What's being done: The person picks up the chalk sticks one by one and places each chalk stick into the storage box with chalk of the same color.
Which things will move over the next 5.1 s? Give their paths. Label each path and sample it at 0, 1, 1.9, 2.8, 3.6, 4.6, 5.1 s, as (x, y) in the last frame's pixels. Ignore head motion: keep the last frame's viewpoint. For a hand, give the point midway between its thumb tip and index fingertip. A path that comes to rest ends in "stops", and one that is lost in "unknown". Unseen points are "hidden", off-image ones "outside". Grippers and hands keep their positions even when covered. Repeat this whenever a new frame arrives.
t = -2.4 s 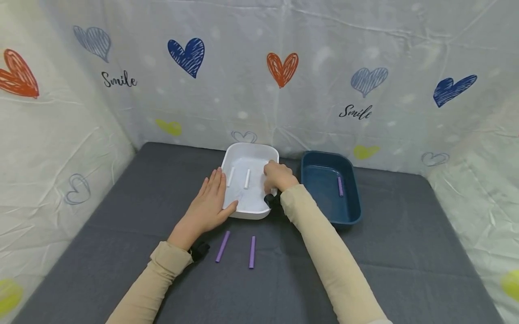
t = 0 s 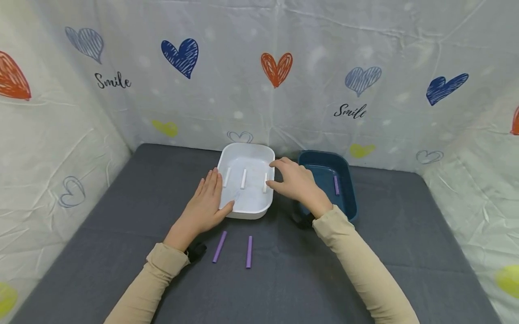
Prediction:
right hand: (253, 173) (293, 186) (329, 206) (324, 215) stops

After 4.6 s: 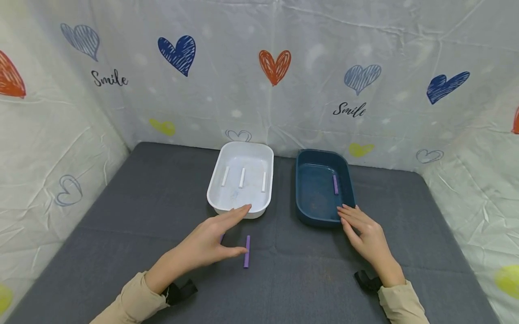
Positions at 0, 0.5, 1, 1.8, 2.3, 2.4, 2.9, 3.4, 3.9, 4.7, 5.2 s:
purple chalk stick: (247, 251) (247, 251) (247, 251) (249, 254) (261, 251) (263, 251) (271, 245) (276, 239) (283, 231) (295, 218) (301, 213)
left hand: (234, 226) (238, 244) (236, 251) (237, 247) (249, 246) (250, 245) (258, 241) (263, 234) (270, 227) (282, 214) (287, 209)

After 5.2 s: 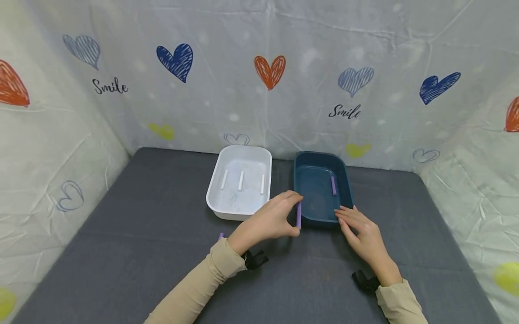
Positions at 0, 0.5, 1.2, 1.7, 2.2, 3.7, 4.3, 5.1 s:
purple chalk stick: (299, 214) (307, 206) (319, 187) (322, 178) (322, 172) (317, 187) stops
left hand: (285, 211) (294, 202) (304, 185) (306, 176) (305, 171) (302, 185) stops

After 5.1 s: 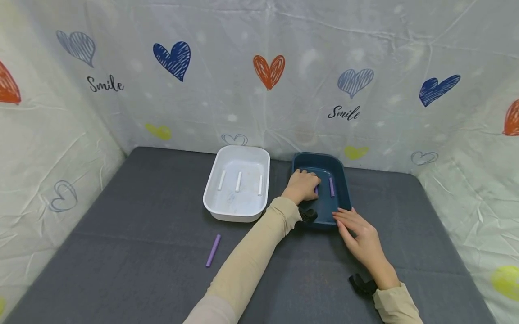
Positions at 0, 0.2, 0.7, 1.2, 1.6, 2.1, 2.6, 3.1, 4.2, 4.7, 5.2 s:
left hand: (302, 188) (301, 189) (302, 189) (300, 193) (301, 192) (304, 190) (303, 189) (304, 189) (306, 186) (302, 180) (289, 180)

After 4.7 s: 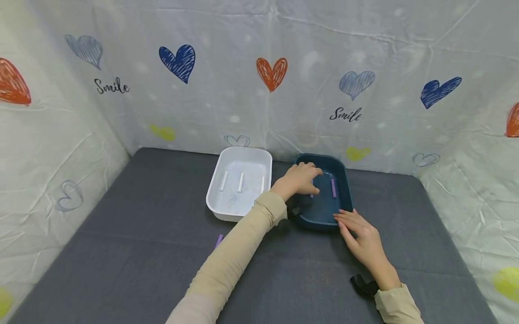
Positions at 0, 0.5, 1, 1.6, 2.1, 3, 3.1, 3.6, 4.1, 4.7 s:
purple chalk stick: (220, 239) (220, 239) (220, 239) (220, 239) (220, 239) (220, 239) (212, 253) (212, 254) (215, 252) (225, 248)
left hand: (304, 181) (291, 180) (270, 189) (242, 198) (221, 217) (204, 250) (204, 249) (204, 248) (207, 245) (217, 241)

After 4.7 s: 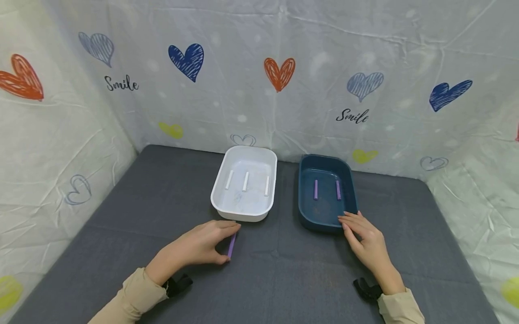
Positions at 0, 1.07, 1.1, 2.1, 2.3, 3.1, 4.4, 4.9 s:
purple chalk stick: (232, 246) (260, 243) (261, 243) (290, 222) (296, 216) (309, 190) hidden hidden
left hand: (222, 239) (249, 236) (250, 236) (278, 219) (284, 213) (297, 188) stops

